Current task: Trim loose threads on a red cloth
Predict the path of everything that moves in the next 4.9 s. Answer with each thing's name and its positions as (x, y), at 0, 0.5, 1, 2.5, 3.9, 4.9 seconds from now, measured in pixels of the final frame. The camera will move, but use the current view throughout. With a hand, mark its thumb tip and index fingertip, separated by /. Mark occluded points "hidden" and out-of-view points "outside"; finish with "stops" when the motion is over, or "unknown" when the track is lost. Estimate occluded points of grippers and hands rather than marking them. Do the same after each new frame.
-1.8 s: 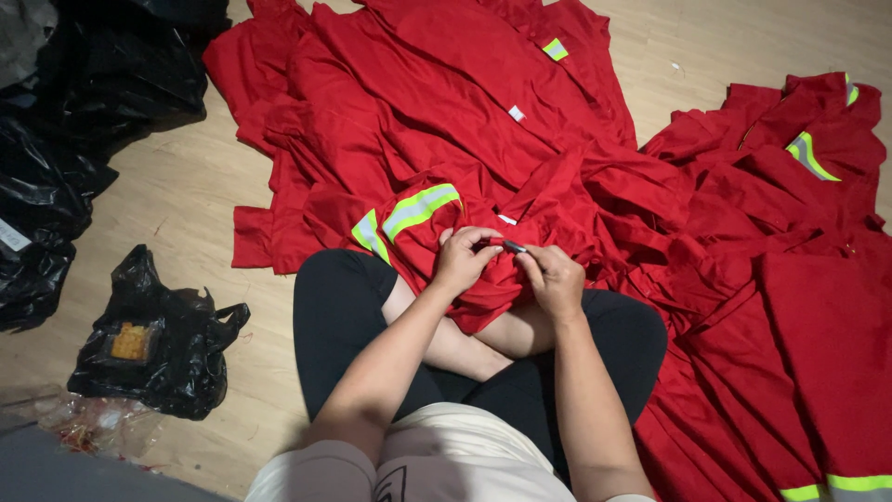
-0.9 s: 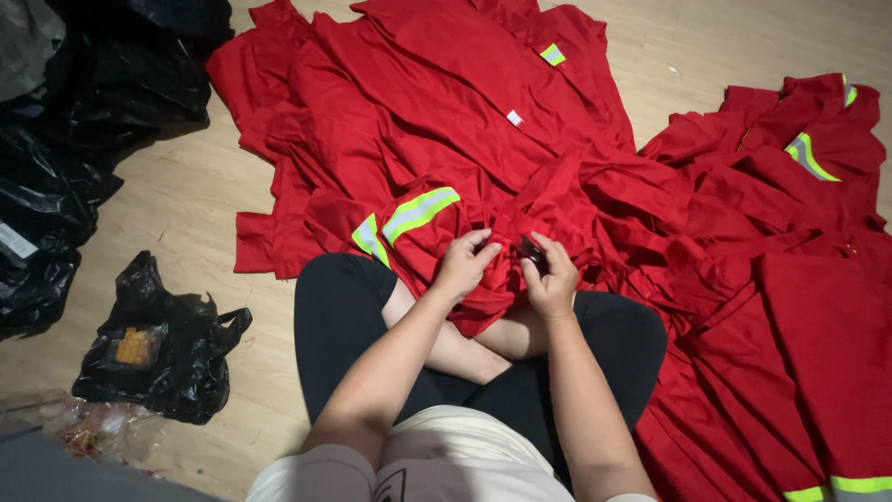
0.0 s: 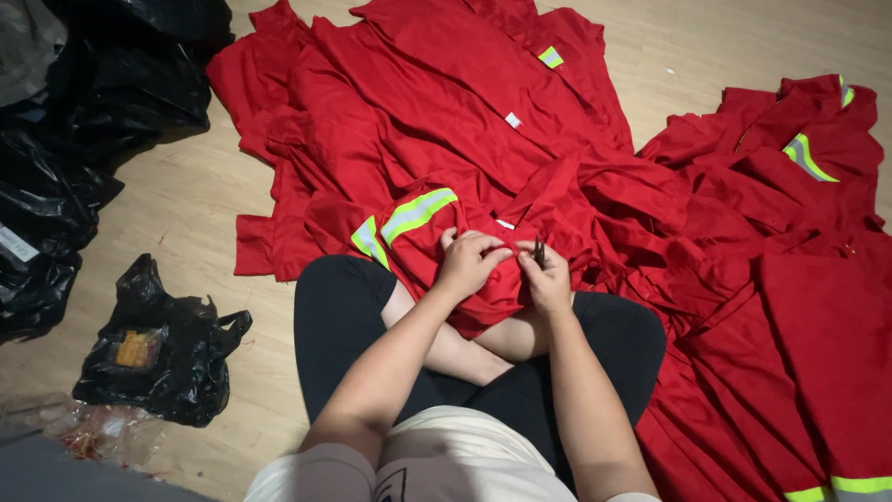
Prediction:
small black thread snips: (539, 252) (542, 254) (537, 262) (548, 254) (583, 241) (528, 257)
left hand: (510, 250)/(505, 244) (513, 261)/(514, 253) (503, 250)/(504, 245) (482, 234)/(482, 211) (480, 231)/(482, 231) (489, 243)/(490, 232)
right hand: (518, 252)/(518, 241) (520, 256)/(520, 253) (540, 246)/(526, 244) (533, 248)/(533, 247) (556, 241)/(564, 237) (513, 257)/(521, 230)

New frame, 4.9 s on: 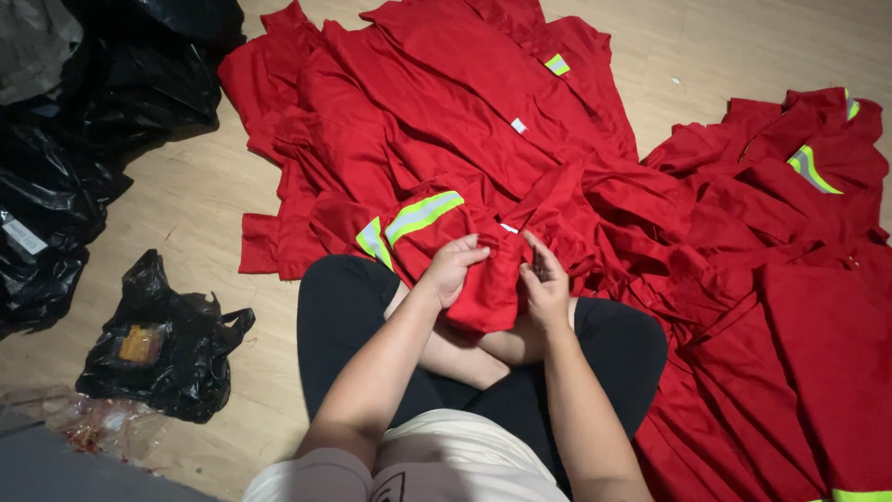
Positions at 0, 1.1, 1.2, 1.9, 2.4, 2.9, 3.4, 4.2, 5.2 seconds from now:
small black thread snips: (535, 265) (529, 261) (533, 263) (539, 266) (514, 263) (544, 272) (585, 251) stops
left hand: (496, 250)/(498, 239) (511, 274)/(506, 266) (511, 271)/(507, 264) (502, 262)/(501, 253) (500, 257)/(501, 247) (500, 257)/(499, 244) (493, 256)/(497, 247) (481, 223)/(481, 219) (498, 248)/(498, 241)
right hand: (520, 264)/(528, 238) (508, 263)/(513, 257) (515, 264)/(515, 257) (531, 261)/(522, 252) (511, 265)/(512, 257) (530, 259)/(527, 255) (571, 245)/(568, 254) (554, 256)/(563, 243) (558, 252)/(564, 249)

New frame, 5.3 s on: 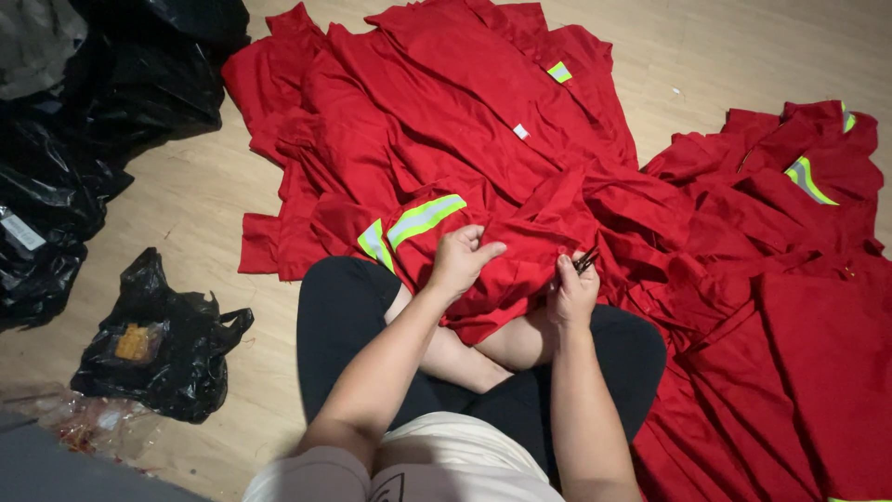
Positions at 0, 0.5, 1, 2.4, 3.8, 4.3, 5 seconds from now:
red work garment with reflective stripes: (521, 262) (522, 261) (517, 264) (518, 265) (507, 252) stops
small black thread snips: (585, 261) (597, 262) (620, 267) (612, 262) (600, 257) (552, 275) (594, 255)
left hand: (495, 244)/(489, 235) (482, 225)/(489, 219) (471, 245)/(476, 236) (488, 249)/(484, 221) (372, 217)/(366, 203) (382, 220)/(369, 198) (470, 267)/(472, 264)
right hand: (559, 256)/(567, 255) (578, 251)/(583, 258) (610, 252)/(614, 256) (591, 252)/(595, 246) (579, 246)/(612, 227) (536, 270)/(530, 259) (573, 245)/(576, 245)

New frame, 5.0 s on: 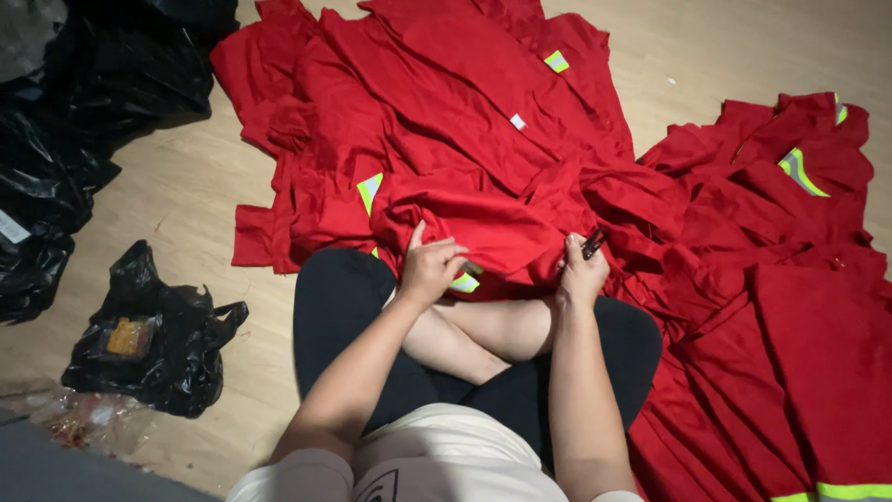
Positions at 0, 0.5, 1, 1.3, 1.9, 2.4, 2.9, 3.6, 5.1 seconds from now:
small black thread snips: (591, 245) (558, 260) (559, 263) (641, 271) (632, 265) (559, 252) (545, 249) (593, 259) (571, 251)
left hand: (467, 257)/(470, 255) (459, 224)/(462, 224) (439, 210)/(445, 216) (496, 222)/(496, 223) (440, 211)/(441, 207) (413, 236)/(416, 234) (484, 271)/(471, 272) (428, 209)/(423, 193) (437, 223)/(436, 204)
right hand: (570, 235)/(573, 235) (560, 245)/(555, 243) (544, 249)/(547, 250) (637, 251)/(629, 251) (616, 240)/(625, 242) (532, 244)/(553, 225) (530, 256)/(541, 248) (571, 245)/(582, 251) (557, 245)/(556, 240)

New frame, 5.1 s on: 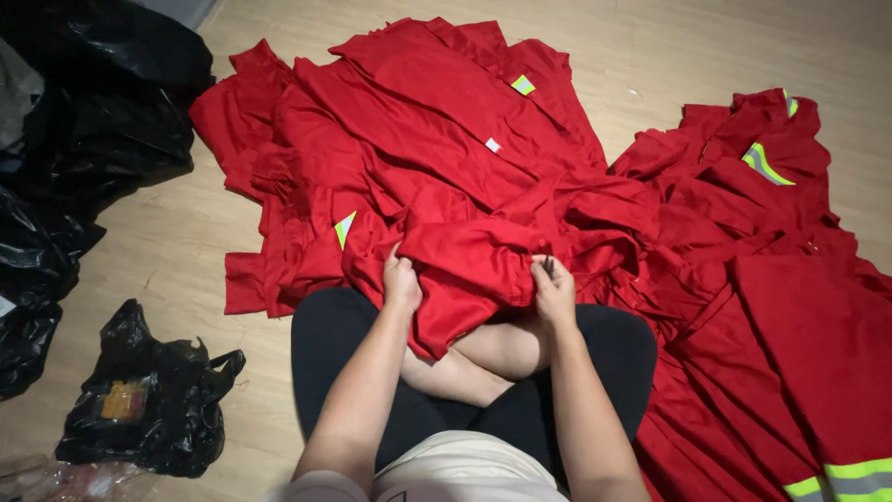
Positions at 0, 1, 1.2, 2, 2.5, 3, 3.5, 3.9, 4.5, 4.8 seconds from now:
small black thread snips: (548, 266) (555, 267) (543, 264) (537, 263) (584, 237) (632, 256) (615, 258) (618, 244) (706, 258) (694, 254)
left hand: (416, 252)/(413, 234) (395, 253)/(393, 247) (394, 243)/(392, 243) (377, 231)/(377, 233) (339, 233)/(329, 227) (318, 247)/(307, 246) (416, 246)/(386, 216) (454, 301)/(461, 278) (463, 310)/(477, 272) (438, 285)/(421, 225)
right hand: (534, 262)/(532, 257) (548, 257)/(541, 254) (525, 256)/(525, 253) (523, 266)/(548, 235) (563, 249)/(564, 247) (613, 253)/(622, 249) (593, 272)/(611, 253) (602, 259)/(625, 235) (705, 257)/(708, 251) (692, 254)/(696, 234)

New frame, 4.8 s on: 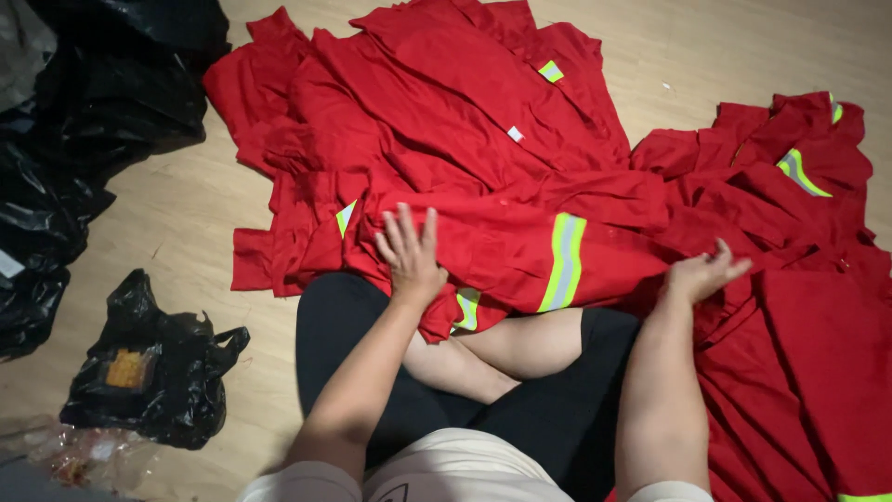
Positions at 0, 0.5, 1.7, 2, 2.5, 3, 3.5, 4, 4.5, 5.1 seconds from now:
red work garment with reflective stripes: (509, 251) (490, 245) (507, 257) (511, 261) (513, 262) (509, 261) (495, 259) stops
small black thread snips: (711, 258) hidden (545, 272) (576, 248) (569, 251) (585, 264) (542, 274) (581, 263) (532, 268) hidden
left hand: (446, 274)/(432, 211) (448, 254)/(411, 207) (486, 305)/(498, 233) (522, 275)/(505, 237) (498, 246)/(493, 237) (470, 222)/(470, 219) (453, 219)/(456, 218) (446, 217)/(449, 217) (425, 213)/(426, 212) (422, 211)/(424, 207)
right hand: (709, 258)/(716, 237) (520, 260)/(513, 255) (537, 257)/(533, 254) (557, 241)/(554, 244) (552, 241)/(554, 231) (561, 249)/(563, 246) (526, 260)/(526, 248) (578, 248)/(568, 251) (517, 268)/(530, 238) (539, 257)/(539, 258)

